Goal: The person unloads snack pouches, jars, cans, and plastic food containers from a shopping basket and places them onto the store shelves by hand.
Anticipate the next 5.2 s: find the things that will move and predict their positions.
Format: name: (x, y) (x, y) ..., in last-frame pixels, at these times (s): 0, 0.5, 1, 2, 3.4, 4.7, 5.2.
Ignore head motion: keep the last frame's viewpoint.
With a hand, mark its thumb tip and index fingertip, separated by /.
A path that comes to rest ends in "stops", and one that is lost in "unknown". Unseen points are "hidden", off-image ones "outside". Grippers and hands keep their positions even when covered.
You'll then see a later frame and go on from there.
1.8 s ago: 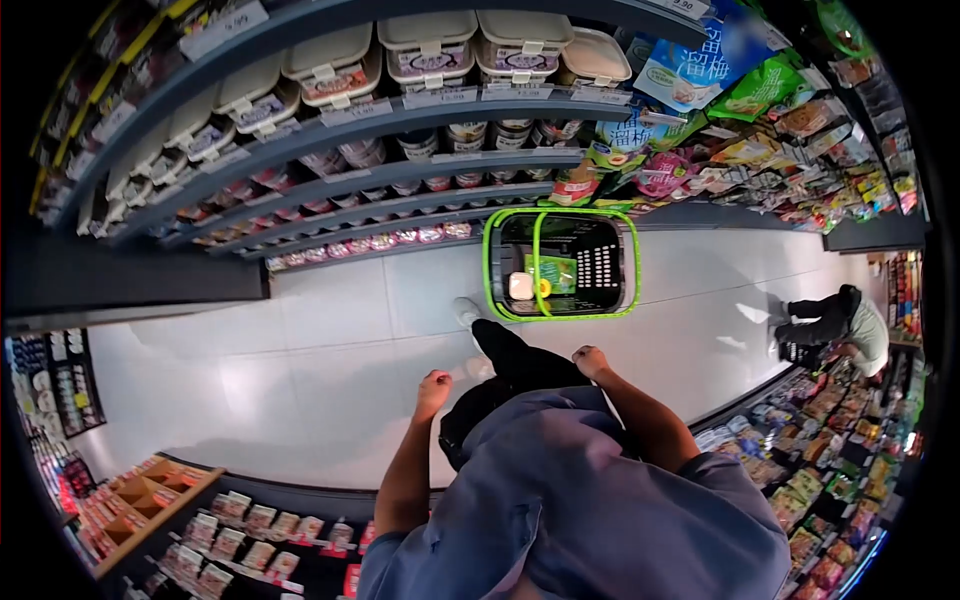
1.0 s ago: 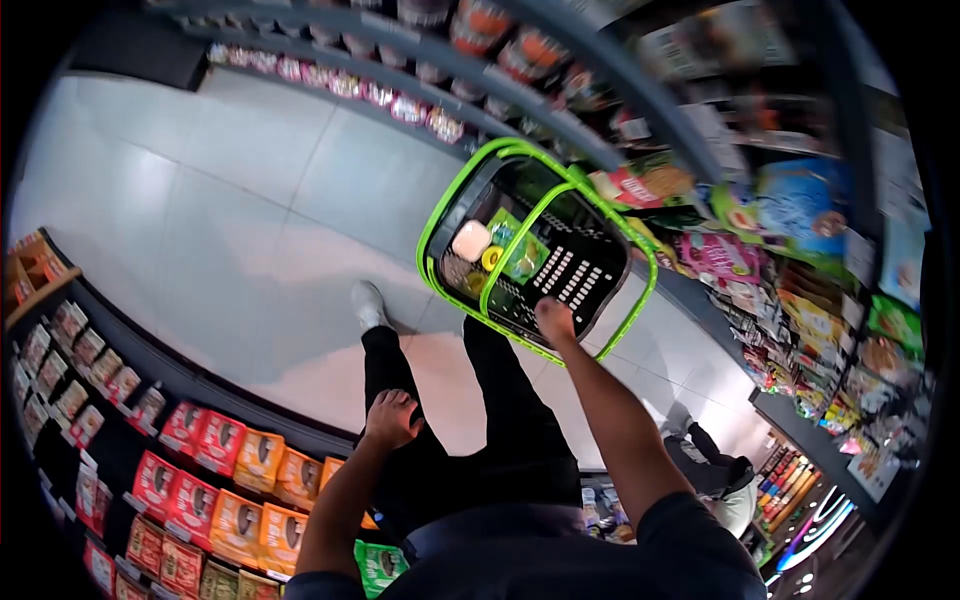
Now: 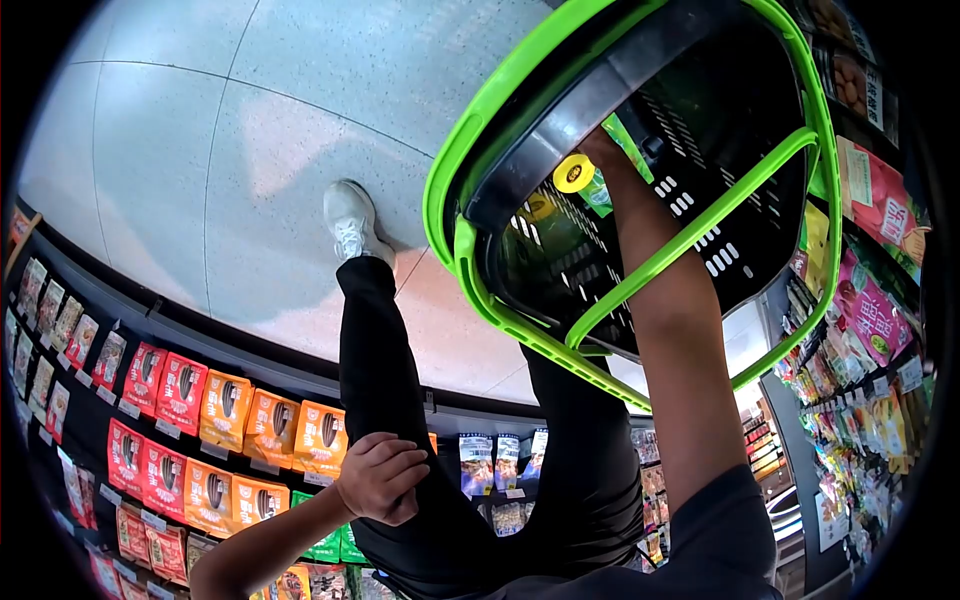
plastic tub with white lid: (590, 159) (623, 167) (680, 552) hidden hidden hidden hidden
left hand: (414, 489)/(423, 467) (425, 490)/(429, 475) outside/(555, 548) unknown
right hand: (530, 117)/(550, 105) (650, 179)/(629, 189) (694, 551)/(671, 511) unknown

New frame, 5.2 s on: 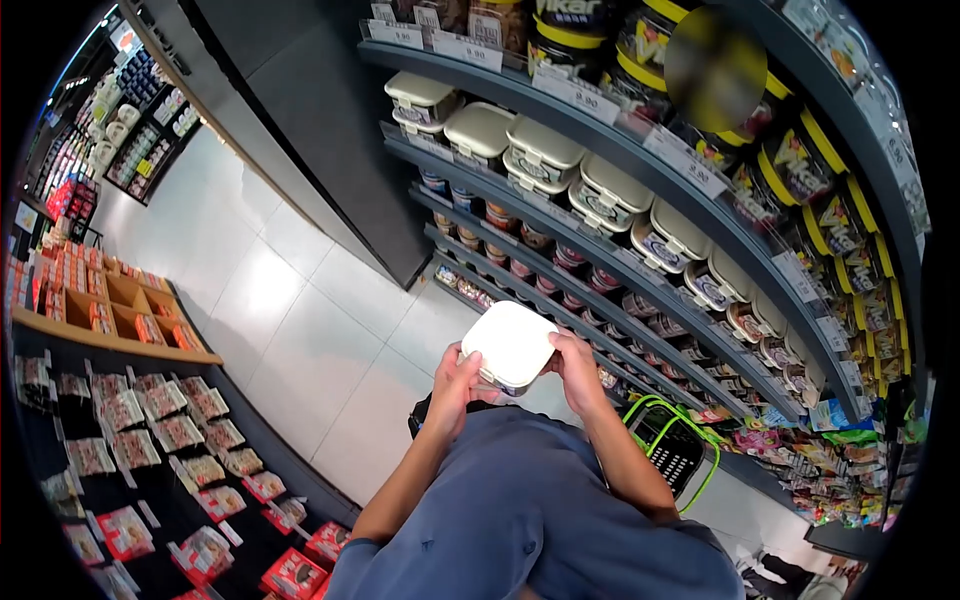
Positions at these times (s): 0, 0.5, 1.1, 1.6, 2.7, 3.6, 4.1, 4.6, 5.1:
plastic tub with white lid: (509, 348) (462, 178) (494, 142) (494, 145) (426, 109) hidden hidden hidden hidden
left hand: (474, 352)/(482, 347) (404, 170)/(410, 168) (440, 116)/(440, 118) (451, 114)/(449, 117) (516, 415)/(506, 409) (537, 533)/(529, 535) (552, 563)/(548, 562) (630, 547)/(623, 547) (635, 553)/(628, 545)
right hand: (554, 334)/(537, 337) (429, 231)/(475, 183) (446, 161)/(491, 129) (453, 162)/(504, 142) (587, 491)/(584, 492) (622, 524)/(620, 524) (648, 554)/(644, 553) (690, 553)/(687, 555) (668, 476)/(666, 478)

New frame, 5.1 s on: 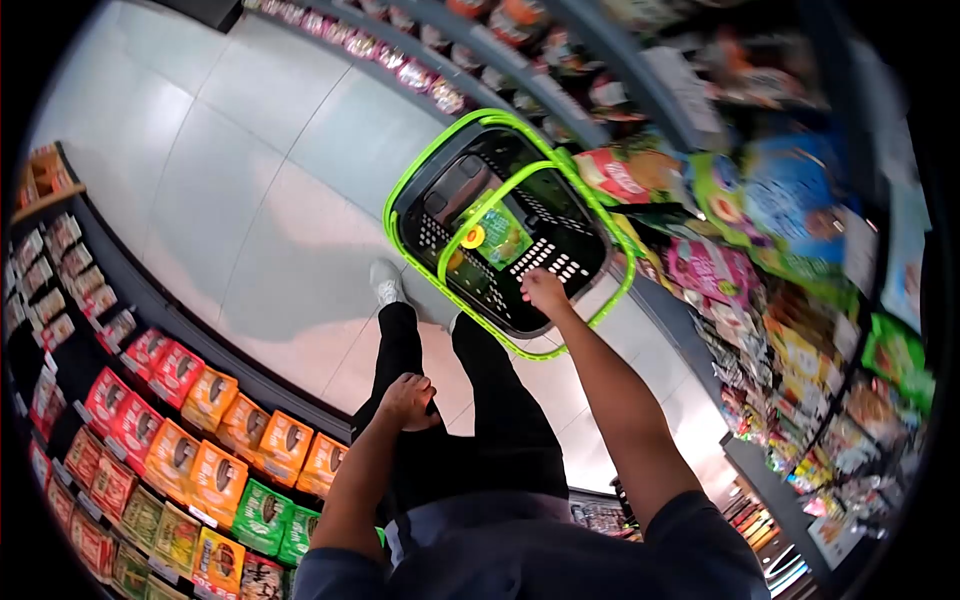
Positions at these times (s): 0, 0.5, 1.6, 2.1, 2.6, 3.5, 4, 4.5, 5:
snack jar with yellow lid: (473, 237) (474, 237) (521, 336) (382, 515) outside hidden hidden hidden hidden
left hand: (436, 414)/(429, 394) (406, 381)/(407, 374) (499, 361)/(478, 327) (300, 550)/(394, 511) outside unknown
right hand: (523, 278)/(521, 282) (460, 236)/(495, 233) (540, 323)/(539, 312) (441, 555)/(427, 451) outside/(296, 592) unknown

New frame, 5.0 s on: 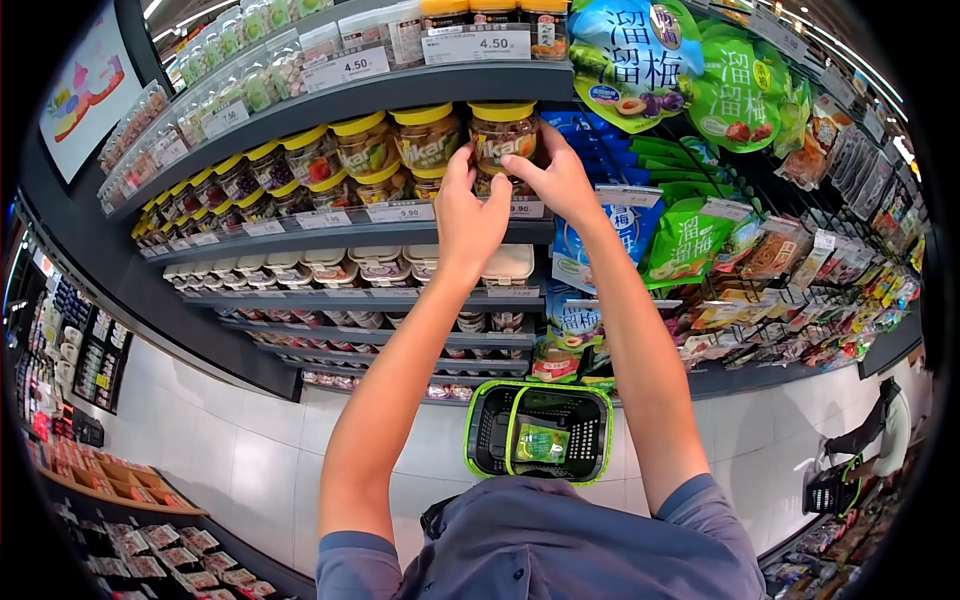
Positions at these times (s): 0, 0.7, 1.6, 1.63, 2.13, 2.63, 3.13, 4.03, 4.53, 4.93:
green plum snack pouch: (542, 442) (542, 442) (542, 442) (542, 442) (555, 449) (563, 452) (547, 452) (520, 463) (536, 460) (536, 459)
left hand: (502, 171)/(472, 143) (492, 225)/(470, 195) (500, 524)/(496, 521) (501, 525)/(497, 522) (487, 518)/(490, 516) (493, 517)/(493, 516) (503, 520)/(500, 517) (503, 490)/(499, 477) (518, 485)/(517, 478) (521, 487)/(514, 471)
right hand: (505, 159)/(525, 120) (501, 174)/(544, 128) (546, 462)/(547, 464) (545, 459)/(547, 461) (539, 435)/(540, 432) (551, 441)/(554, 435) (561, 454)/(563, 451) (547, 448)/(540, 439) (560, 482)/(550, 473) (553, 486)/(548, 478)

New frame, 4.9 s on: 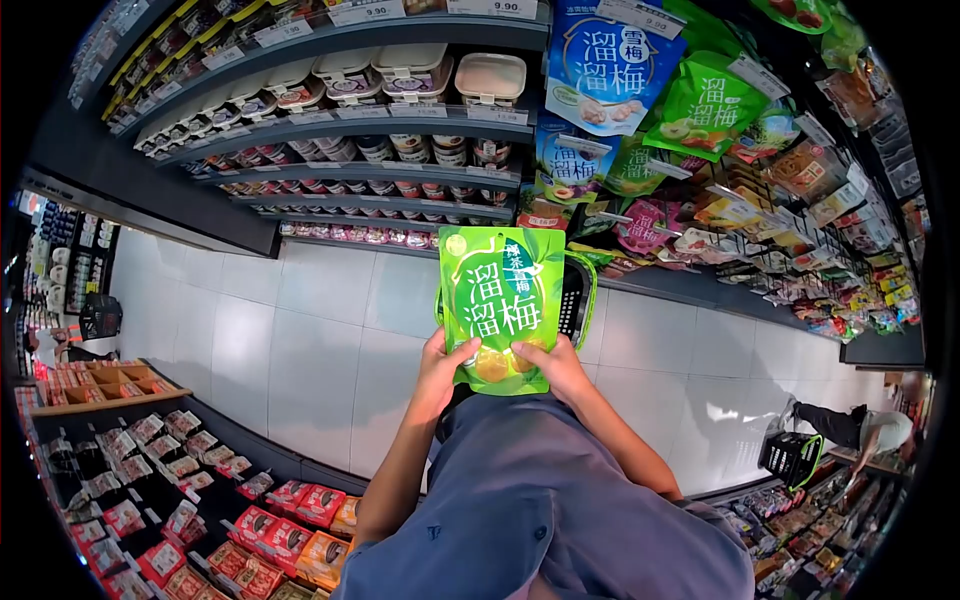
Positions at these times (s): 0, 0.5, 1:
green plum snack pouch: (501, 309) (526, 309) (602, 268)
left hand: (479, 340)/(474, 320) (498, 335)/(498, 316) (614, 308)/(581, 274)
right hand: (517, 345)/(513, 335) (539, 346)/(533, 337) (611, 319)/(608, 299)

